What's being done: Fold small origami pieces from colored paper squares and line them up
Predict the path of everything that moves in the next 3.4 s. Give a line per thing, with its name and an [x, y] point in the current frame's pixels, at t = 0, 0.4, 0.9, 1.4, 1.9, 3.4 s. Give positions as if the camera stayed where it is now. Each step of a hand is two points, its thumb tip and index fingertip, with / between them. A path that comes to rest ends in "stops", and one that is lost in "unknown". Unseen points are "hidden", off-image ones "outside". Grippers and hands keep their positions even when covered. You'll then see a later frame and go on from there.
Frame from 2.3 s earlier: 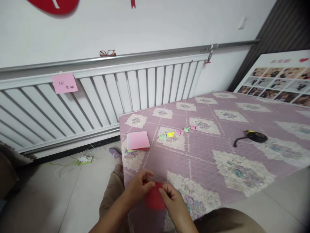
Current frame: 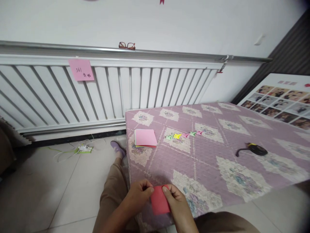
red paper square: [160, 200] [164, 191] [160, 190] stops
right hand: [163, 186]/[162, 194] [171, 181]/[168, 179] [167, 197]/[161, 193] [168, 198]/[163, 193] [164, 185]/[165, 177] [166, 184]/[166, 188]

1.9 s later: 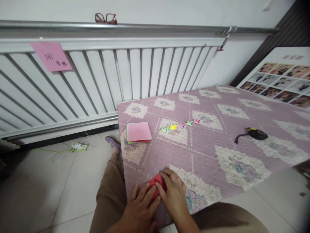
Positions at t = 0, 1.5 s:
right hand: [160, 182]/[160, 173] [161, 182]/[162, 185]

